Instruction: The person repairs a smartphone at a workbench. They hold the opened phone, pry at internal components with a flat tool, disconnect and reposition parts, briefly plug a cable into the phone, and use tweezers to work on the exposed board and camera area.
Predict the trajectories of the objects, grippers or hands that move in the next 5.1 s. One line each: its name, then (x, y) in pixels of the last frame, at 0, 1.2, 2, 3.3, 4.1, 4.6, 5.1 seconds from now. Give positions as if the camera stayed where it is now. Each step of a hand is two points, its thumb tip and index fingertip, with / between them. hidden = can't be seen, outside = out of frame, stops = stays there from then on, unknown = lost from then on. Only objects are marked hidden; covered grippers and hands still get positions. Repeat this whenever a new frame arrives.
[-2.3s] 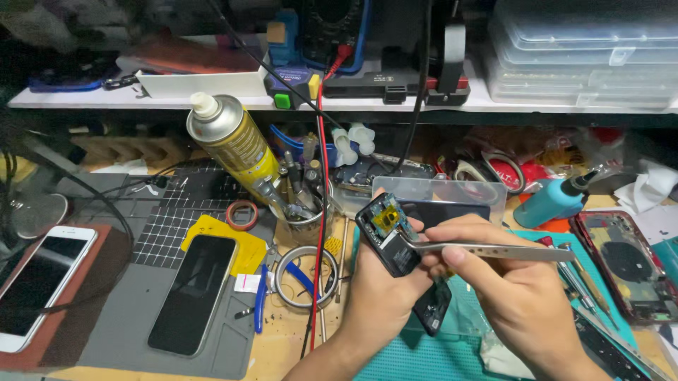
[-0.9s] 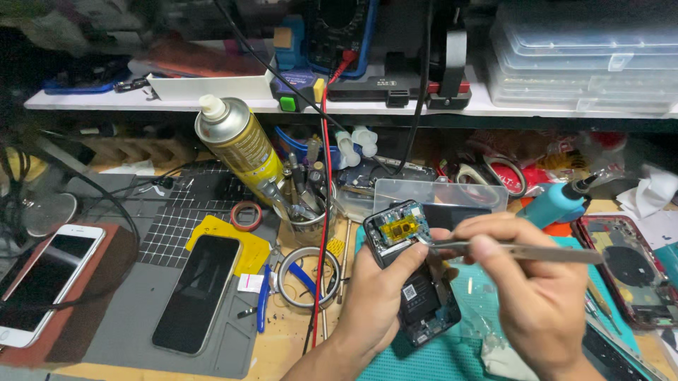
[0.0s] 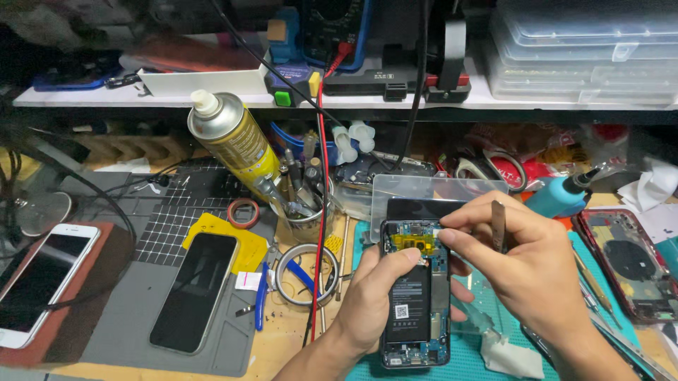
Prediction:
opened black smartphone: (415, 293) (410, 284) (414, 286) (401, 278) (388, 223) (413, 205) (418, 208)
metal tweezers: (499, 235) (485, 221) (486, 221) (483, 226) (485, 230) (478, 242) (466, 247)
left hand: (409, 251)/(452, 258) (411, 251)/(437, 236) (384, 216)/(447, 237) (376, 207)/(436, 232) (363, 158)/(416, 185) (394, 142)/(442, 167) (410, 145)/(446, 163)
right hand: (450, 238)/(447, 227) (442, 233)/(436, 231) (442, 238)/(438, 225) (429, 237)/(428, 209) (433, 254)/(442, 222) (437, 270)/(446, 259) (429, 272)/(429, 266)

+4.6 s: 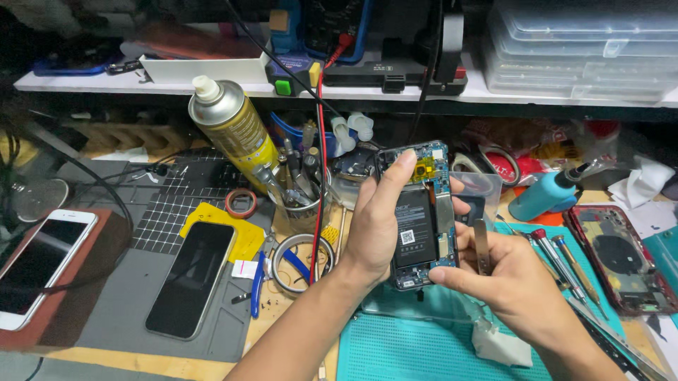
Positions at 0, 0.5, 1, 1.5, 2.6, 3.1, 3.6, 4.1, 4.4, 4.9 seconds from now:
opened black smartphone: (420, 216) (424, 219) (429, 222) (427, 233) (426, 242) (427, 241) (427, 242) (424, 242) (415, 225) (410, 209)
metal tweezers: (482, 254) (470, 259) (515, 263) (522, 223) (523, 208) (524, 209) (522, 207) (517, 210) (533, 250) (457, 276)
left hand: (405, 154)/(451, 180) (421, 158)/(456, 176) (427, 142)/(459, 180) (404, 153)/(462, 214) (447, 219)/(459, 197) (444, 225)/(463, 201) (441, 221)/(458, 193) (436, 217)/(456, 192) (425, 197)/(446, 178) (418, 178)/(425, 151)
right hand: (441, 280)/(449, 269) (432, 282)/(432, 275) (455, 256)/(459, 230) (460, 229)/(476, 173) (462, 222)/(466, 183) (463, 225)/(470, 183) (459, 222)/(462, 179) (457, 222)/(460, 176) (462, 248)/(460, 221) (420, 273)/(416, 263)

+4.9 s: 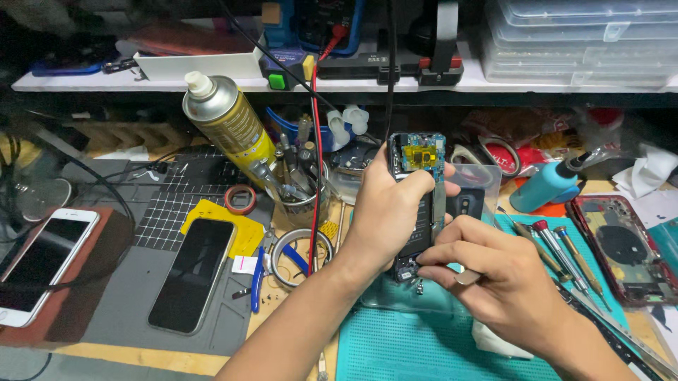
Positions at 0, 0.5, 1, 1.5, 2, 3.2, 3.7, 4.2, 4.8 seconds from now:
opened black smartphone: (417, 207) (421, 213) (421, 211) (418, 217) (424, 239) (428, 248) (422, 254) (411, 248) (412, 234)
metal tweezers: (467, 277) (465, 282) (470, 302) (477, 313) (521, 198) (458, 256) (484, 248) (537, 225) (471, 244)
left hand: (426, 176)/(432, 148) (434, 186)/(440, 160) (430, 186)/(436, 143) (431, 190)/(441, 146) (436, 219)/(446, 159) (421, 215)/(429, 164) (410, 220)/(429, 170) (429, 228)/(403, 169) (439, 222)/(392, 160)
right hand: (428, 274)/(425, 263) (430, 280)/(423, 271) (425, 295)/(419, 272) (427, 289)/(423, 261) (462, 212)/(462, 200) (440, 228)/(445, 210) (448, 235)/(452, 216) (553, 177)/(480, 213) (432, 229)/(434, 205)

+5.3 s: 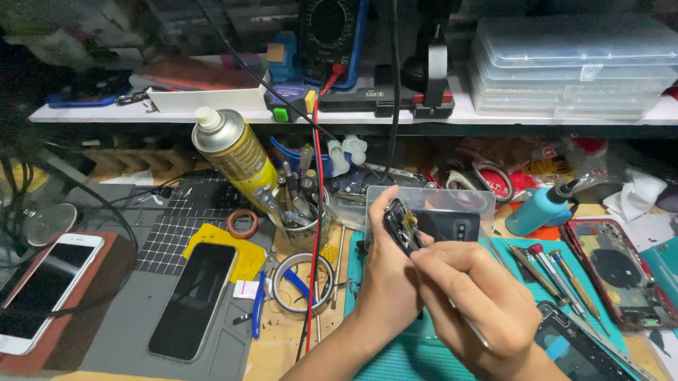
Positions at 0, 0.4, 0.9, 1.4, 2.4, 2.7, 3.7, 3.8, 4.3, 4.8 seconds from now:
opened black smartphone: (409, 250) (407, 250) (404, 246) (412, 283) (409, 293) (408, 293) (415, 302) (414, 303) (413, 310) (409, 309)
metal tweezers: (456, 305) (443, 315) (447, 317) (482, 228) (480, 223) (483, 229) (465, 234) (464, 234) (458, 243) (462, 238)
left hand: (434, 249)/(389, 191) (428, 251)/(389, 191) (429, 249)/(390, 187) (432, 261)/(445, 235) (408, 251)/(434, 233) (409, 249)/(429, 238) (428, 274)/(427, 267) (428, 275)/(427, 270) (429, 281)/(434, 265) (426, 275)/(432, 257)
right hand: (416, 267)/(421, 249) (410, 274)/(414, 258) (416, 271)/(418, 256) (438, 235)/(437, 211) (442, 242)/(439, 246) (445, 245)/(440, 242) (421, 257)/(422, 258) (422, 257)/(421, 258) (420, 259)/(420, 258) (426, 260)/(419, 258)

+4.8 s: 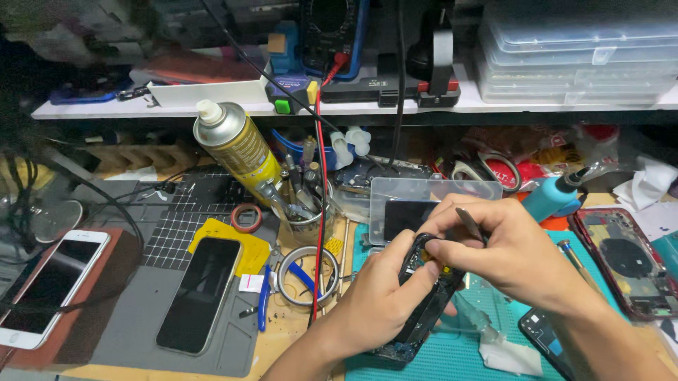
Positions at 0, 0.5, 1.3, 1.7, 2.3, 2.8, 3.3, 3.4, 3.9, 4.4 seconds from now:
opened black smartphone: (418, 301) (419, 295) (416, 285) (405, 256) (420, 239) (411, 230) (432, 251) (433, 251) (432, 257) (409, 255)
metal tweezers: (472, 228) (466, 220) (487, 219) (477, 237) (502, 233) (504, 249) (509, 242) (510, 243) (508, 243) (499, 248)
left hand: (437, 266)/(442, 248) (435, 262)/(438, 252) (415, 244)/(428, 235) (390, 212)/(404, 204) (427, 268)/(430, 244) (429, 262)/(430, 245) (447, 286)/(450, 261) (446, 289)/(449, 264) (443, 292)/(446, 268) (429, 255)/(430, 246)
right hand: (435, 251)/(428, 249) (428, 240)/(423, 242) (452, 238)/(445, 238) (446, 255)/(439, 253) (464, 240)/(459, 235) (463, 259)/(458, 255) (468, 248)/(463, 247) (465, 248)/(461, 251) (464, 245)/(458, 248) (467, 251)/(453, 252)

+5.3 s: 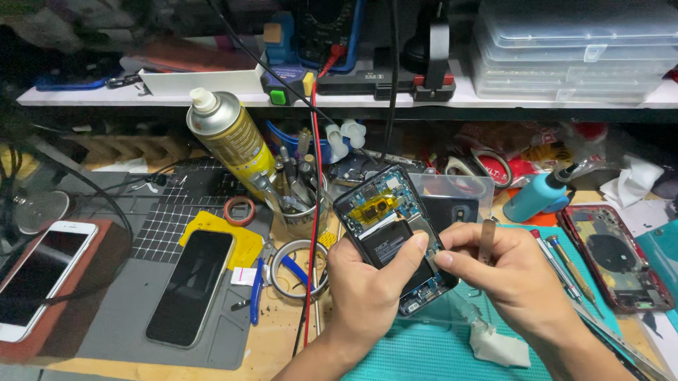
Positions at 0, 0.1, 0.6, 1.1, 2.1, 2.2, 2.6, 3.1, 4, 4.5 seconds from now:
opened black smartphone: (395, 240) (396, 241) (397, 233) (404, 231) (419, 259) (418, 259) (421, 265) (421, 266) (392, 241) (390, 265)
metal tweezers: (486, 246) (487, 245) (488, 242) (494, 243) (488, 228) (486, 227) (488, 223) (484, 221) (457, 231) (462, 214)
left hand: (420, 240)/(422, 237) (420, 243)/(424, 239) (421, 236)/(422, 232) (426, 233)/(426, 228) (436, 266)/(432, 253) (435, 266)/(434, 251) (438, 273)/(438, 256) (439, 273)/(438, 256) (403, 237)/(409, 231) (401, 258)/(406, 243)
right hand: (444, 257)/(437, 251) (443, 259)/(437, 256) (442, 250)/(437, 248) (451, 250)/(446, 244) (438, 250)/(437, 218) (436, 248)/(433, 213) (452, 230)/(436, 220) (452, 230)/(434, 223) (426, 242)/(419, 240) (426, 224)/(423, 199)

